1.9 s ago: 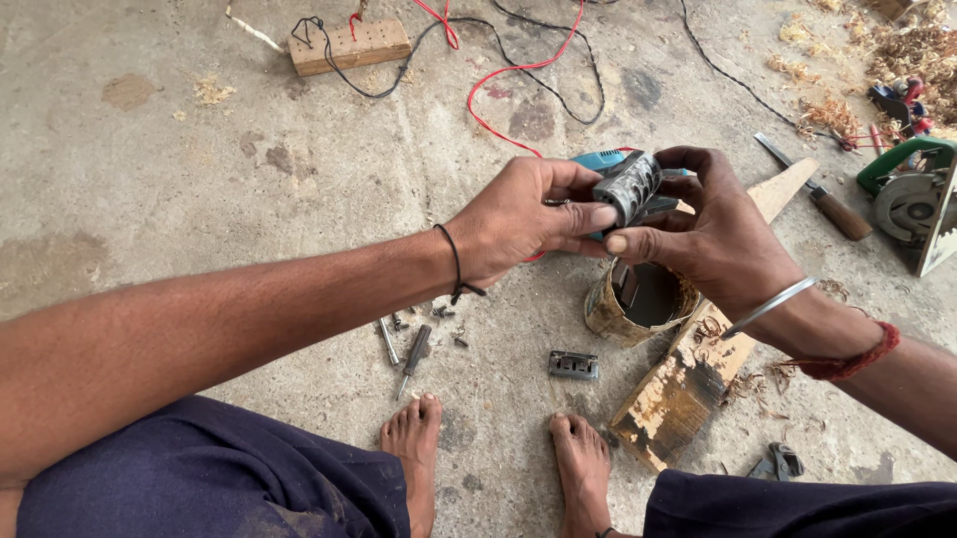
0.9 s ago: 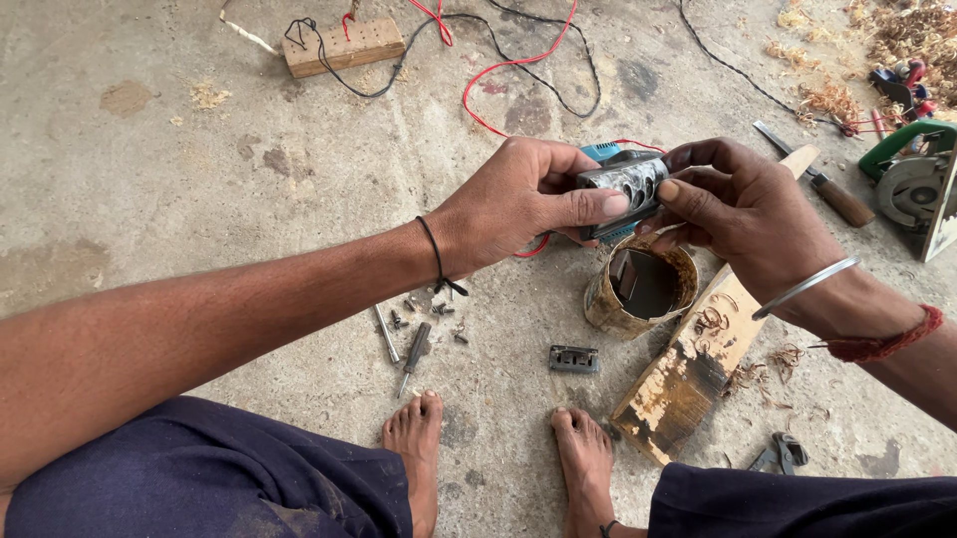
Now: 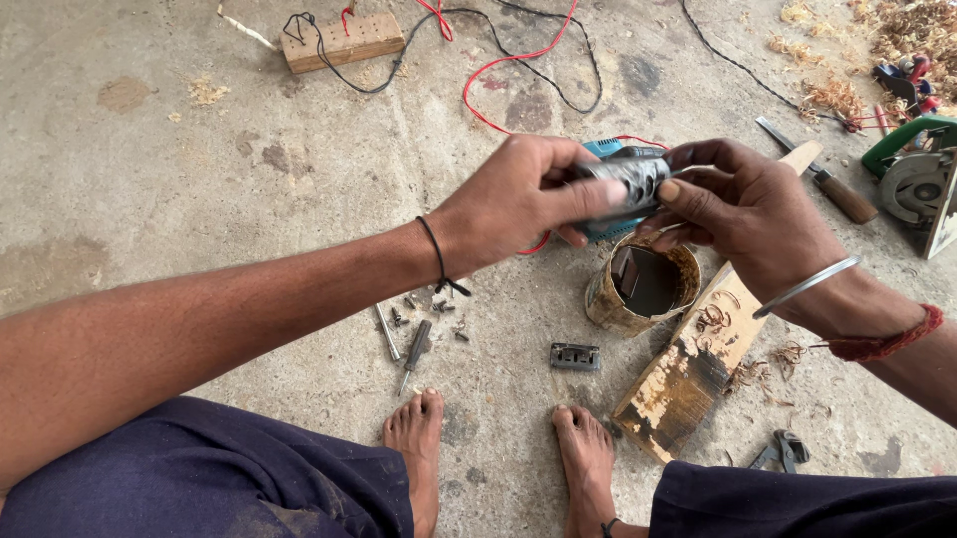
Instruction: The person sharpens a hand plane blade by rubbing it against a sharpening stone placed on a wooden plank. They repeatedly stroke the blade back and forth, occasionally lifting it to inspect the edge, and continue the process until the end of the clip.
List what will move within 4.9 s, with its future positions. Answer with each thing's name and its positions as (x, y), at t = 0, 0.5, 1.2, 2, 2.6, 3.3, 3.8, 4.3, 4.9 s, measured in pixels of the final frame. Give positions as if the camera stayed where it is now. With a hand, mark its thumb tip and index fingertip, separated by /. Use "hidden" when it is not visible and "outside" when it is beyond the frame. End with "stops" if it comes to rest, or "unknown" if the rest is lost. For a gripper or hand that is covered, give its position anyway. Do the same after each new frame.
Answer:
silver planer blade holder with holes: (624, 184) (611, 175) (614, 191) (632, 172) (638, 197) (630, 210) (635, 214) (635, 216) (684, 247)
dark flat blade-setting gauge: (621, 217) (605, 204) (606, 223) (628, 203) (630, 224) hidden hidden hidden hidden
left hand: (615, 192)/(605, 191) (567, 147)/(592, 161) (573, 160)/(610, 154) (579, 162)/(610, 158) (633, 181)/(612, 185) (667, 242)/(611, 212) (656, 263)/(599, 225) (657, 279)/(592, 226) (679, 282)/(618, 251)
right hand: (676, 188)/(661, 170) (688, 179)/(661, 189) (676, 203)/(669, 204) (681, 183)/(679, 164) (685, 197)/(640, 185) (664, 231)/(614, 206) (665, 229)/(618, 202) (659, 227)/(619, 204) (720, 264)/(706, 232)

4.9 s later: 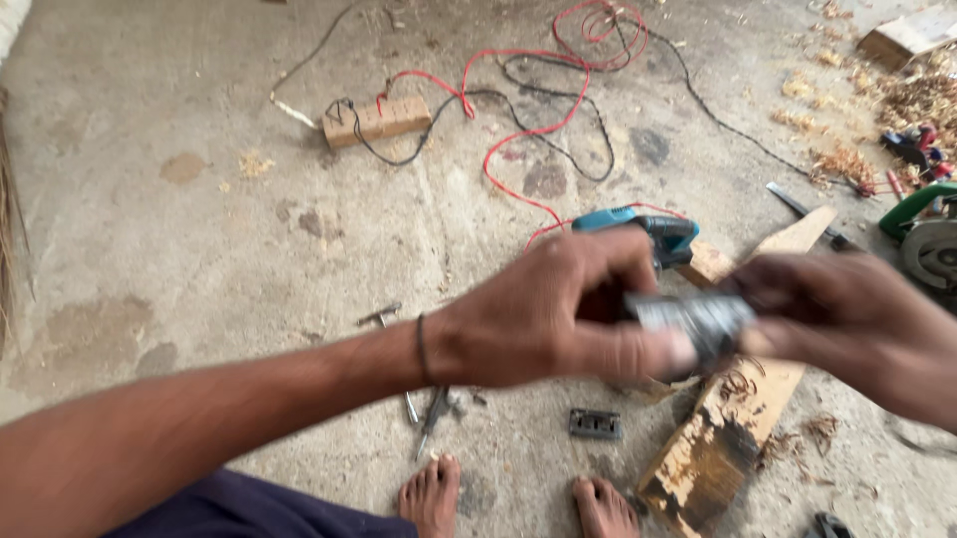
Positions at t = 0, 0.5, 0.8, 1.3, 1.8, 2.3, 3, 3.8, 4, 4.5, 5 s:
silver planer blade holder with holes: (695, 326) (719, 313) (733, 306) (708, 306) (708, 309) (712, 316) (713, 306) (717, 290) (724, 283) (733, 276) (726, 257)
dark flat blade-setting gauge: hidden hidden (725, 342) (694, 338) (691, 342) (692, 356) (673, 287) (694, 278) (703, 273) (714, 263) (709, 250)
left hand: (684, 371)/(629, 333) outside (686, 287)/(684, 299) (681, 287)/(667, 297) (689, 294)/(667, 299) (704, 323)/(671, 307) (686, 322)/(679, 285) (674, 307)/(654, 307) (681, 305)/(657, 307) (690, 310)/(658, 315) (694, 317)/(653, 301)
right hand: (734, 339)/(720, 306) (835, 362)/(824, 335) (811, 313)/(781, 308) (775, 297)/(737, 289) (767, 299)/(727, 291) (760, 300)/(719, 292) (732, 334)/(708, 285) (727, 311)/(721, 248) (730, 300)/(736, 235) (748, 284)/(772, 234) (736, 286)/(744, 212)

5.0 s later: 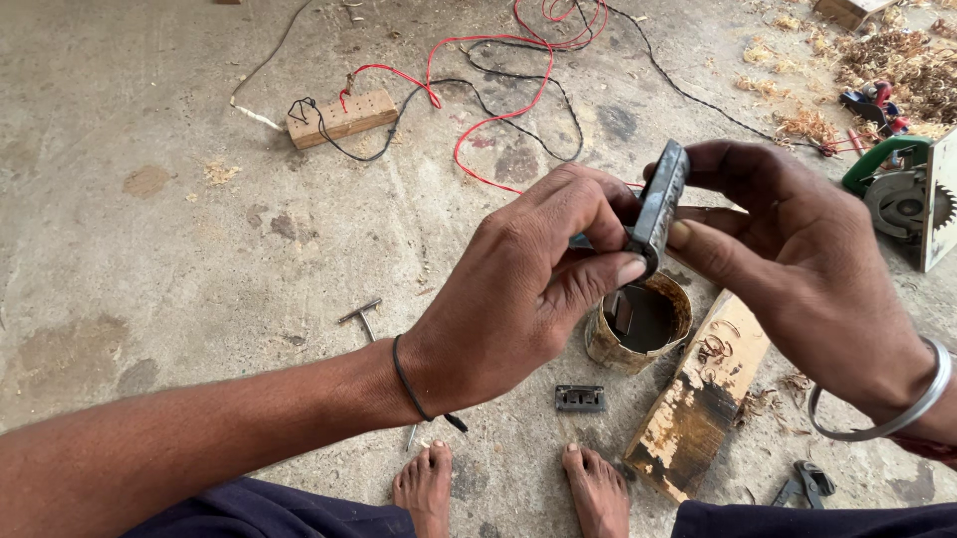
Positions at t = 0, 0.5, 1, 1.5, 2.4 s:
silver planer blade holder with holes: (668, 209) (659, 202) (674, 197) (726, 159) (784, 208)
dark flat blade-setting gauge: (652, 205) (643, 198) (644, 189) (645, 169) (616, 169)
left hand: (638, 269)/(598, 257) (635, 269)/(601, 256) (625, 248)/(598, 240) (605, 212)/(590, 197) (597, 197)/(579, 192)
right hand: (684, 238)/(689, 167) (665, 277)/(667, 152) (684, 258)/(686, 147) (758, 181)/(735, 108) (870, 130)/(696, 175)

